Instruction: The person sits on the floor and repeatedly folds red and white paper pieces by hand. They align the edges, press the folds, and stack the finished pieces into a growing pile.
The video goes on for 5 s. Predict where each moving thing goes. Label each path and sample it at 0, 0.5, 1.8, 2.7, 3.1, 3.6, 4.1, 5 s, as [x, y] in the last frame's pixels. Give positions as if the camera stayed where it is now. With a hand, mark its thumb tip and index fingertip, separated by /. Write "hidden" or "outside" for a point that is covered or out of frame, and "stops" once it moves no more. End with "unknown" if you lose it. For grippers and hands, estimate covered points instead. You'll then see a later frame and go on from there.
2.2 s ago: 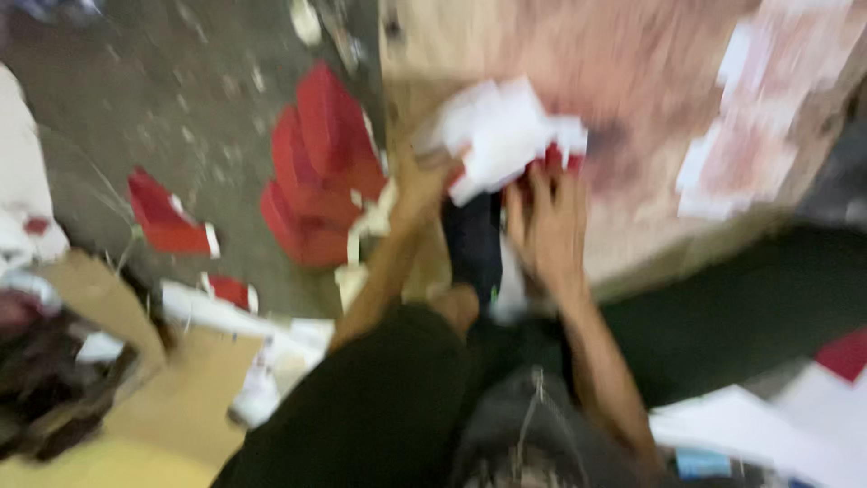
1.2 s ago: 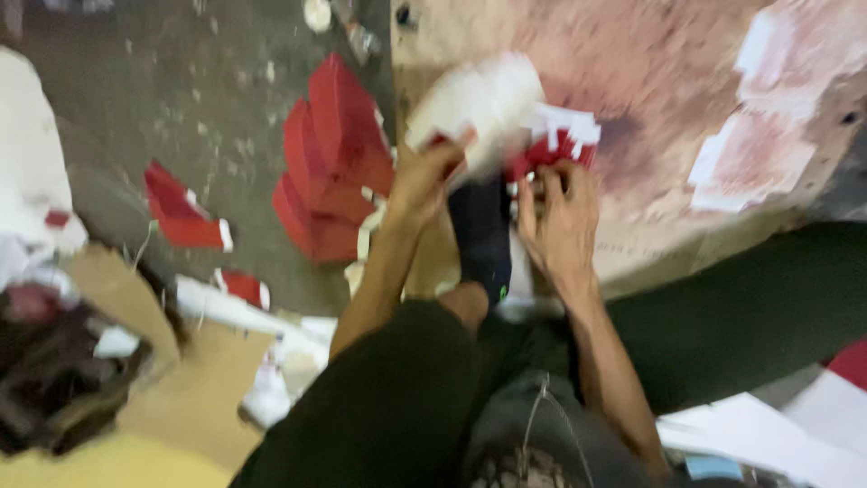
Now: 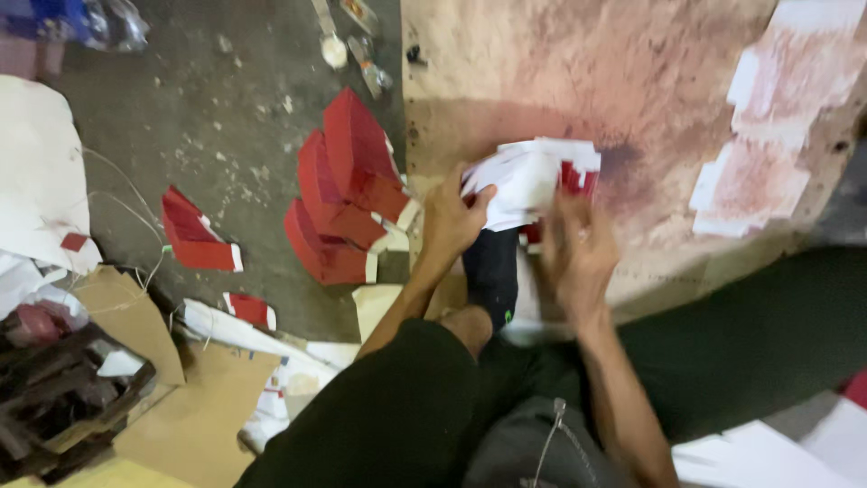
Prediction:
stack of red and white paper box blanks: [531, 186] [526, 181] [525, 160] [536, 194] [510, 146] [532, 168] [527, 185] [536, 192]
left hand: [481, 190]/[460, 167] [500, 201]/[488, 176] [496, 187]/[489, 177] [519, 180]/[503, 152] [488, 162]/[482, 158] [484, 173]/[471, 157] [480, 190]/[459, 167] [505, 193]/[491, 163]
right hand: [543, 211]/[560, 194] [538, 224]/[546, 208] [544, 231]/[557, 211] [542, 206]/[553, 186] [530, 229]/[551, 199] [538, 223]/[551, 211] [574, 315]/[572, 304] [541, 218]/[551, 195]

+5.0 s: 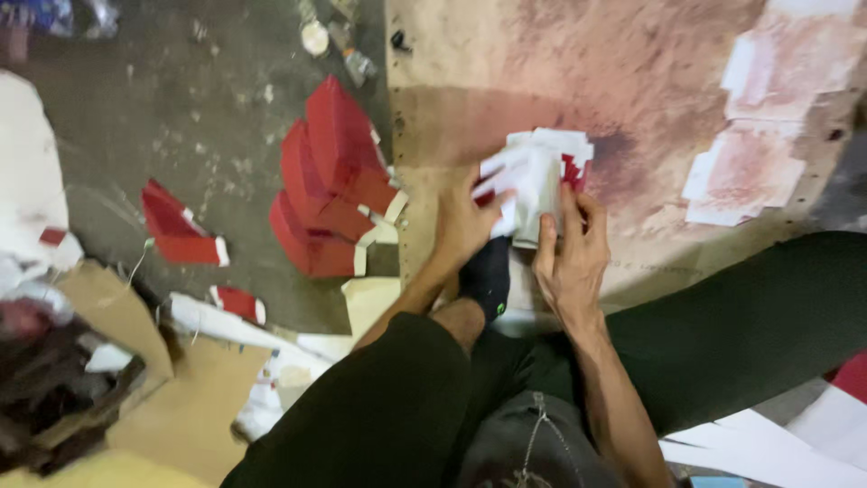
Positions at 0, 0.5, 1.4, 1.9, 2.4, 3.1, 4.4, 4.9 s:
stack of red and white paper box blanks: [535, 180] [541, 189] [538, 172] [521, 168] [540, 181] [516, 180] [538, 182] [536, 164]
left hand: [502, 181]/[487, 149] [515, 196]/[500, 166] [506, 189]/[494, 180] [469, 167]/[454, 159] [514, 190]/[502, 181] [512, 170]/[494, 162] [502, 196]/[486, 186] [475, 163]/[465, 150]
right hand: [540, 208]/[551, 185] [541, 211]/[551, 193] [553, 223]/[569, 201] [531, 214]/[560, 189] [566, 215]/[575, 193] [543, 218]/[554, 202] [575, 197]/[589, 197] [516, 223]/[543, 197]

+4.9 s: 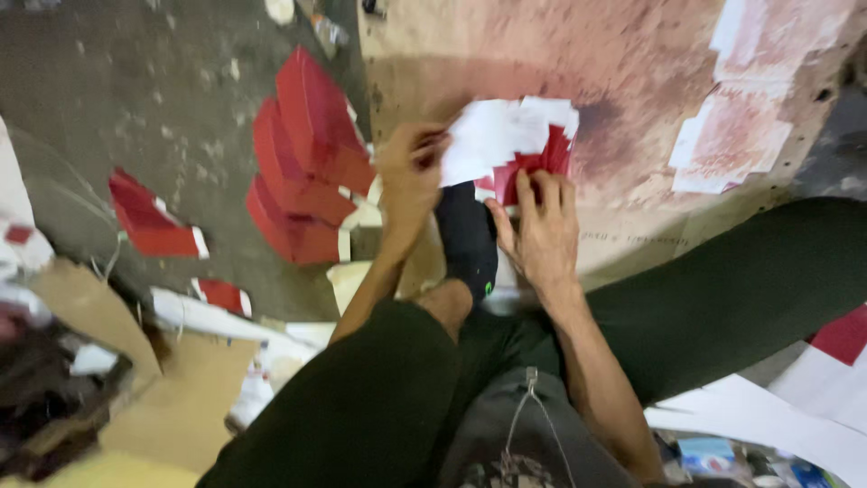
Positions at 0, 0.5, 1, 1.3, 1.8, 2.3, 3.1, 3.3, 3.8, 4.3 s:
stack of red and white paper box blanks: [512, 145] [513, 167] [492, 149] [519, 152] [524, 148] [529, 150] [492, 158] [502, 153] [519, 131] [526, 142]
left hand: [451, 148]/[440, 135] [474, 171]/[464, 159] [464, 150]/[455, 144] [488, 175]/[480, 170] [488, 169]/[472, 159] [512, 170]/[489, 121] [491, 208]/[493, 163] [494, 192]/[484, 105] [505, 146]/[511, 123] [499, 158]/[496, 131]
right hand: [496, 206]/[521, 178] [522, 211]/[527, 178] [509, 201]/[527, 176] [512, 204]/[521, 185] [515, 203]/[528, 184] [522, 198]/[525, 182] [516, 114]/[505, 115] [514, 167]/[571, 136] [507, 179]/[555, 131] [536, 181]/[591, 121]

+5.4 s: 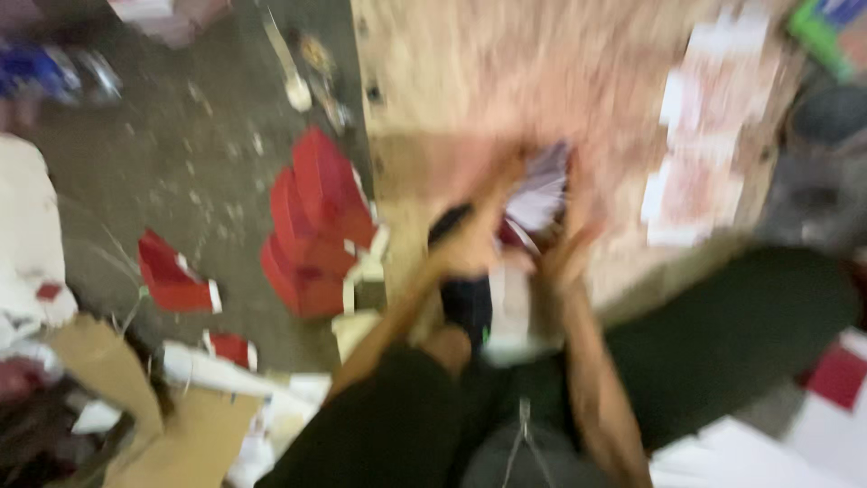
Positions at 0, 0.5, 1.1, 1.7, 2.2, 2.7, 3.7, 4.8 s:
stack of red and white paper box blanks: [535, 201] [517, 194] [523, 171] [518, 198] [494, 190] [499, 195] [503, 182] [501, 164]
left hand: [519, 221]/[518, 132] [534, 237]/[523, 155] [519, 217]/[525, 175] [486, 219]/[487, 179] [495, 218]/[473, 150] [510, 202]/[474, 147] [500, 197]/[490, 173] [493, 174]/[489, 158]
right hand: [631, 200]/[611, 129] [596, 212]/[572, 155] [508, 236]/[553, 185] [585, 161]/[619, 126] [491, 233]/[516, 155] [549, 191]/[566, 128] [498, 247]/[534, 205] [521, 176]/[524, 175]

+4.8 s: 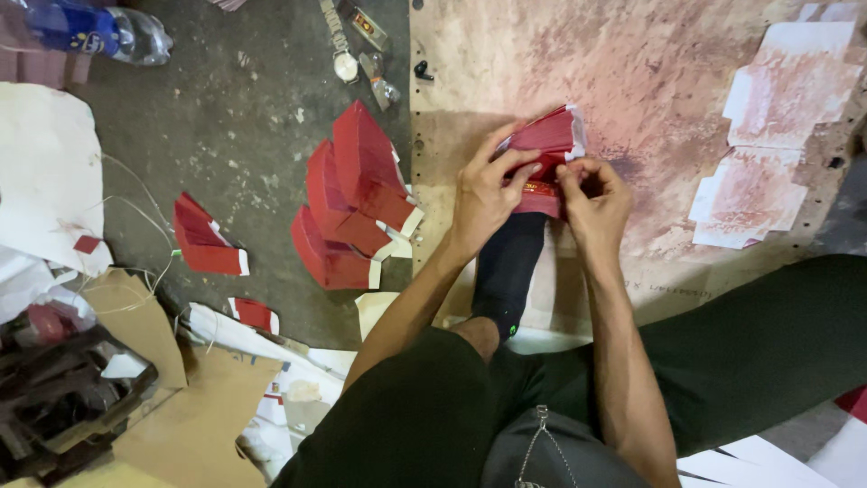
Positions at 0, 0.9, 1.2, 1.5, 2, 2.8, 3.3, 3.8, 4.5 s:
stack of red and white paper box blanks: [545, 159] [544, 167] [542, 168] [544, 165] [545, 164] [548, 171] [545, 186] [556, 178] [546, 190]
left hand: [536, 169]/[534, 152] [540, 179]/[532, 156] [537, 175]/[531, 155] [535, 174]/[534, 154] [536, 180]/[534, 158] [523, 184]/[533, 167] [538, 179]/[541, 149] [544, 187]/[540, 155] [531, 182]/[526, 157]
right hand: [562, 173]/[566, 172] [570, 170]/[567, 166] [573, 170]/[573, 168] [555, 180]/[578, 164] [542, 181]/[536, 179] [559, 194]/[566, 182] [527, 215]/[595, 153] [550, 207]/[611, 148] [543, 211]/[588, 152]

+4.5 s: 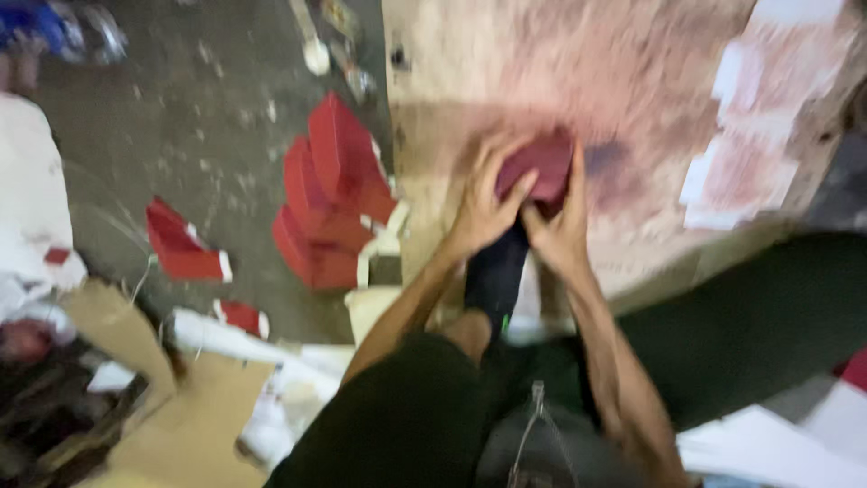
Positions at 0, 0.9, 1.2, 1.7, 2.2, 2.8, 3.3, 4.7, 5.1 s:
stack of red and white paper box blanks: [536, 168] [539, 175] [531, 157] [534, 155] [535, 182] [549, 136] [549, 154] [535, 175] [546, 176]
left hand: [520, 160]/[514, 132] [532, 163]/[513, 122] [520, 154]/[521, 141] [527, 153]/[527, 146] [522, 189]/[524, 165] [548, 139]/[542, 128] [550, 146]/[536, 114] [534, 167]/[543, 139] [543, 179]/[554, 157]
right hand: [534, 191]/[580, 124] [535, 186]/[594, 131] [536, 190]/[583, 133] [544, 201]/[561, 151] [548, 195]/[551, 162] [604, 115]/[620, 88] [675, 85]/[666, 51] [558, 162]/[576, 129] [556, 172]/[567, 143]

